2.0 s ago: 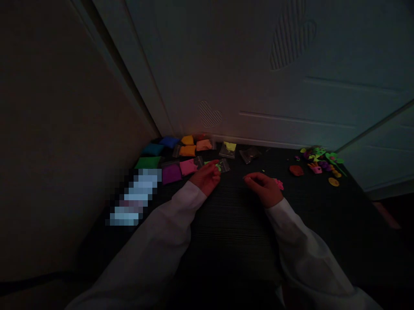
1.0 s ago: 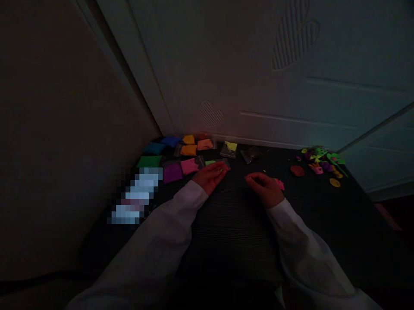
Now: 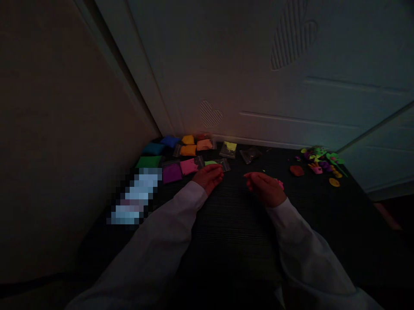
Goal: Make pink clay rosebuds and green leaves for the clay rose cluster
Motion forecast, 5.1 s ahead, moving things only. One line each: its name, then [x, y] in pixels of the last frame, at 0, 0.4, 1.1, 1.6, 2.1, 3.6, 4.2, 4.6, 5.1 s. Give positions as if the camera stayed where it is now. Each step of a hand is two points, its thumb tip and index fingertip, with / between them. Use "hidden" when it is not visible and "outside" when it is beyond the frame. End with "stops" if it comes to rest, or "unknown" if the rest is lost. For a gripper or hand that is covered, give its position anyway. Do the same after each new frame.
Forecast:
left hand: [222, 170]/[220, 167] [223, 170]/[221, 169] [230, 188]/[234, 179] [228, 185]/[231, 177] [232, 187]/[230, 181] [233, 180]/[233, 177] [228, 174]/[227, 175] [229, 176]/[228, 170] [229, 173]/[227, 179]
right hand: [252, 175]/[244, 177] [254, 173]/[248, 176] [255, 171]/[246, 176] [255, 171]/[246, 175] [253, 171]/[245, 176] [245, 176]/[236, 180] [244, 181]/[240, 175] [243, 183]/[239, 176] [240, 186]/[237, 177]

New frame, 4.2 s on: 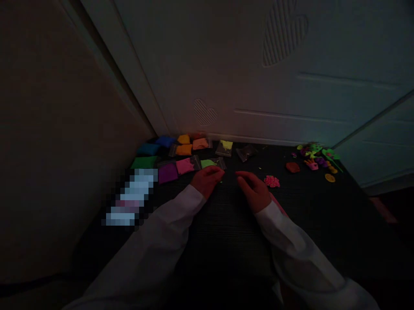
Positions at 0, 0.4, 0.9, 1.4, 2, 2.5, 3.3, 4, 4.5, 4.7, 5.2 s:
small green clay leaf piece: hidden hidden hidden hidden hidden hidden hidden [230, 188] [220, 207] [220, 207] hidden
left hand: [223, 173]/[223, 173] [224, 175]/[224, 169] [224, 172]/[222, 178] [230, 186]/[228, 186] [215, 164]/[221, 174] [204, 159]/[213, 166] stops
right hand: [239, 179]/[236, 173] [238, 181]/[234, 174] [235, 184]/[232, 175] [230, 193]/[224, 185] [238, 185]/[236, 183] [239, 184]/[240, 188] [234, 188]/[231, 187] [231, 191]/[231, 188] [221, 209]/[219, 207] [221, 210]/[221, 207] [226, 218]/[220, 208]

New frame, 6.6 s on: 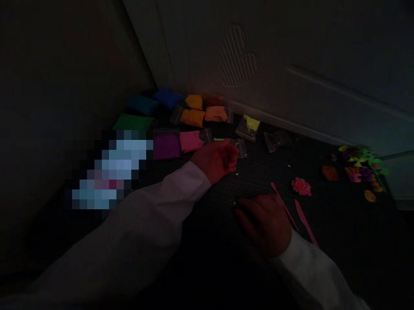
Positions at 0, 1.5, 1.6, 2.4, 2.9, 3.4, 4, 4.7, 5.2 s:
small green clay leaf piece: [235, 203] hidden [236, 203] [235, 204] [235, 203] hidden hidden [237, 192] [238, 191]
right hand: [239, 212]/[238, 202] [239, 219]/[234, 206] [241, 217]/[236, 204] [241, 217]/[235, 206] [240, 219]/[234, 206] [242, 215]/[236, 203] [240, 220]/[234, 205] [243, 217]/[237, 202] [242, 198]/[238, 188]

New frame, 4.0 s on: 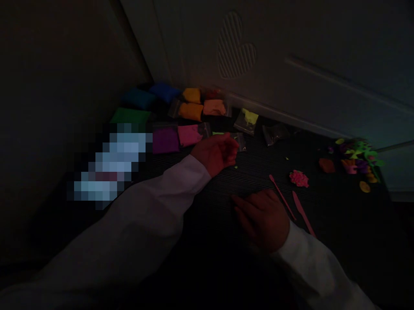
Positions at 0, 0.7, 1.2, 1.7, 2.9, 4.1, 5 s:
small green clay leaf piece: hidden [236, 185] [237, 184] [235, 188] [230, 191] hidden hidden
right hand: [239, 211]/[232, 197] [242, 208]/[236, 194] [241, 190]/[236, 181] [239, 194]/[238, 191] [236, 207]/[230, 193] [238, 204]/[232, 189] [245, 200]/[237, 187]

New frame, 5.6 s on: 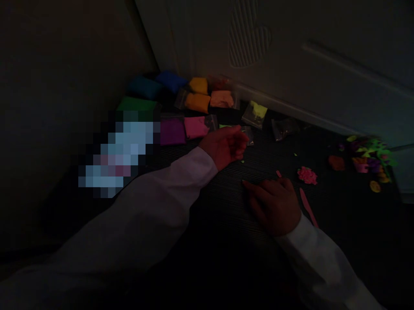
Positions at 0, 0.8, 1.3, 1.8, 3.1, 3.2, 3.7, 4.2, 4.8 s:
small green clay leaf piece: [243, 180] [247, 181] [266, 175] [264, 177] [262, 180] [262, 179] [263, 180] [268, 176] [272, 174]
left hand: [240, 125]/[246, 139] [240, 126]/[245, 139] [256, 149]/[256, 151] [261, 180]/[267, 175] [259, 182]/[260, 181] [259, 182]/[260, 179] [259, 181]/[258, 179] [266, 183]/[265, 174] [168, 149]/[143, 129]
right hand: [251, 195]/[244, 183] [255, 194]/[248, 184] [267, 182]/[266, 178] [266, 183]/[263, 180] [263, 183]/[262, 180] [264, 183]/[262, 180] [264, 184]/[261, 181] [276, 189]/[273, 179] [276, 185]/[274, 178]

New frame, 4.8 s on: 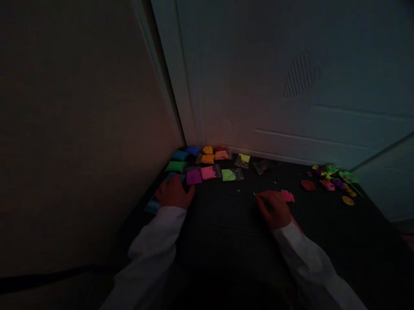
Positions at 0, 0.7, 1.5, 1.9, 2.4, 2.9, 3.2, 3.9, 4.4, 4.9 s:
small green clay leaf piece: [255, 194] [278, 146] [277, 145] [275, 145] [265, 136] [270, 143] [287, 161] [294, 169] hidden hidden
left hand: [193, 186]/[180, 177] [258, 149]/[258, 149] [276, 153]/[281, 143] [278, 152]/[282, 144] [273, 141]/[274, 137] [272, 148]/[273, 142] [293, 170]/[294, 165] [295, 172]/[292, 169] [265, 139]/[269, 152] [230, 124]/[235, 130]
right hand: [259, 200]/[257, 196] [281, 156]/[280, 153] [284, 153]/[284, 142] [283, 158]/[283, 146] [275, 157]/[272, 138] [289, 159]/[289, 134] [298, 167]/[287, 152] [296, 177]/[290, 163] [311, 150]/[303, 148] [317, 148]/[321, 144]

